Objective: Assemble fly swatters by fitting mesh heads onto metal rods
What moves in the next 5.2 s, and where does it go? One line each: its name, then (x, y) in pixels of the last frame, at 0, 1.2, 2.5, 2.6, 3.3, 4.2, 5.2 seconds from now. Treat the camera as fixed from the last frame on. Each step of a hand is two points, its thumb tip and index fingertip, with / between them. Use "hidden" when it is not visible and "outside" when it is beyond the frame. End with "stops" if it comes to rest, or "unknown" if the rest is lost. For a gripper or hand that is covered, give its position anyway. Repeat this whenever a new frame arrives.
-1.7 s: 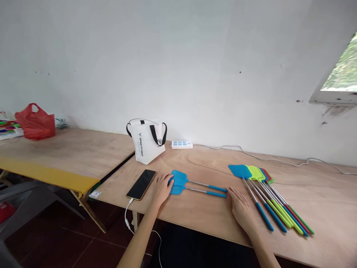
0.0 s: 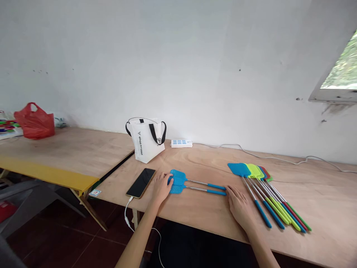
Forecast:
left hand: (172, 179)/(173, 176) (173, 179)/(175, 178) (173, 179)/(175, 177) (173, 179)/(175, 177) (173, 180)/(175, 178) (184, 174)/(188, 171) (173, 166)/(178, 173)
right hand: (231, 197)/(224, 188) (228, 197)/(223, 187) (228, 197)/(223, 186) (229, 196)/(224, 186) (226, 194)/(224, 191) (227, 192)/(224, 187) (229, 194)/(228, 198)

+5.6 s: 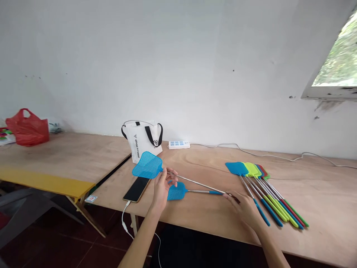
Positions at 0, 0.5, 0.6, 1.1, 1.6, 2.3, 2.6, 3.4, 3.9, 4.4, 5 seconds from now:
blue telescopic fly swatter: (191, 181) (184, 184) (181, 183) (182, 183) (183, 183) (194, 188) (197, 192) (198, 196) (196, 196) (194, 197) (193, 192)
left hand: (167, 168)/(171, 172) (154, 167)/(164, 174) (152, 167)/(162, 174) (162, 169)/(170, 175) (164, 169)/(171, 176) (184, 175)/(193, 184) (200, 187)/(209, 198) (196, 187)/(203, 198) (195, 186)/(196, 189) (183, 183)/(189, 187) (174, 177)/(178, 188)
right hand: (225, 195)/(223, 199) (216, 198)/(214, 200) (214, 199)/(212, 201) (212, 200)/(212, 198) (215, 196)/(211, 194) (212, 199)/(209, 201) (208, 200)/(203, 200) (205, 203)/(204, 201) (204, 203)/(204, 202) (202, 204)/(204, 203) (211, 200)/(210, 198)

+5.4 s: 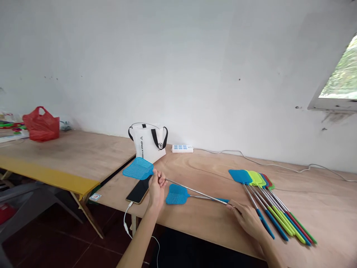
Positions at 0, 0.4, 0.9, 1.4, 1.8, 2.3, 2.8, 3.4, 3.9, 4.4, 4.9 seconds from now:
blue telescopic fly swatter: (190, 189) (189, 189) (198, 195) (201, 203) (202, 203) (201, 202) (200, 202) (197, 190) (194, 189) (204, 200) (200, 201)
left hand: (158, 167)/(159, 180) (162, 169)/(165, 178) (179, 177)/(188, 184) (201, 196)/(210, 205) (207, 199)/(209, 206) (207, 200)/(208, 205) (194, 189)/(201, 198) (165, 171)/(168, 181) (164, 171)/(169, 179) (200, 192)/(210, 199) (211, 203)/(211, 203)
right hand: (228, 206)/(227, 211) (228, 206)/(227, 212) (219, 206)/(219, 211) (210, 210)/(205, 205) (209, 210)/(204, 204) (208, 209)/(204, 206) (209, 208)/(208, 208) (236, 205)/(236, 210) (237, 206)/(236, 209) (217, 207)/(215, 210) (210, 208)/(204, 204)

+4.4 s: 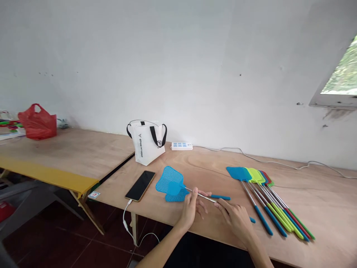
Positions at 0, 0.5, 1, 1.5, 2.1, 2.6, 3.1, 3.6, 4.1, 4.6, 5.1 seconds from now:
blue telescopic fly swatter: (203, 197) (199, 198) (199, 199) (199, 198) (200, 202) (196, 196) (195, 190) stops
left hand: (200, 189)/(210, 196) (210, 200)/(210, 200) (210, 199)/(209, 201) (201, 192)/(208, 199) (201, 192)/(209, 200) (191, 185)/(199, 191) (199, 187)/(196, 186) (198, 190)/(197, 197) (197, 197)/(196, 198) (195, 201)/(195, 201) (202, 199)/(201, 200)
right hand: (216, 204)/(215, 207) (210, 205)/(204, 201) (208, 205)/(204, 201) (207, 205)/(204, 202) (209, 206)/(206, 206) (214, 204)/(213, 203) (230, 196)/(225, 192) (229, 197)/(225, 194) (217, 204)/(214, 201) (220, 203)/(216, 203) (213, 203)/(208, 199)

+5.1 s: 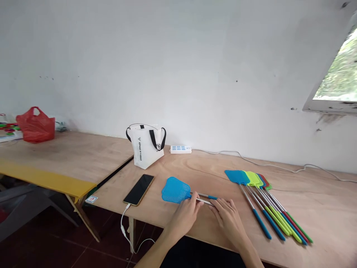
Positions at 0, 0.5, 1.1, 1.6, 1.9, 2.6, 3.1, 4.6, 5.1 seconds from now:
blue telescopic fly swatter: (198, 199) (200, 199) (214, 197) (209, 200) (203, 201) (199, 202) (208, 197) (206, 199) (201, 203)
left hand: (201, 203)/(200, 205) (200, 199)/(201, 208) (191, 190)/(190, 199) (196, 196)/(196, 205) (201, 200)/(199, 209) (202, 202)/(197, 210) (190, 192)/(188, 200) (197, 196)/(195, 205) (204, 202)/(202, 211)
right hand: (212, 207)/(207, 203) (218, 207)/(215, 206) (243, 205)/(239, 200) (230, 208)/(224, 205) (218, 207)/(212, 203) (213, 209)/(210, 212) (235, 206)/(233, 209) (232, 207)/(229, 209) (213, 209)/(208, 208)

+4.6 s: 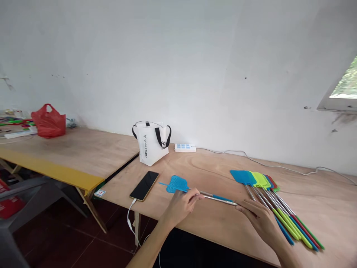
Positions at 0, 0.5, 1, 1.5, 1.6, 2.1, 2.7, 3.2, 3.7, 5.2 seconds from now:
blue telescopic fly swatter: (211, 198) (205, 202) (204, 199) (204, 203) (204, 204) (208, 201) (213, 197) (208, 200) (207, 201) (200, 195)
left hand: (201, 194)/(199, 203) (208, 201)/(206, 210) (207, 202)/(208, 198) (206, 206)/(203, 204) (206, 209)/(203, 206) (186, 196)/(192, 198) (192, 194)/(195, 192) (202, 199)/(205, 201) (210, 202)/(208, 208) (197, 204)/(196, 194)
right hand: (237, 207)/(233, 208) (218, 208)/(212, 207) (218, 207)/(212, 205) (219, 209)/(218, 212) (218, 210)/(219, 217) (243, 208)/(242, 210) (254, 208)/(250, 206) (235, 206)/(231, 209) (219, 207)/(214, 208) (223, 202)/(221, 200)

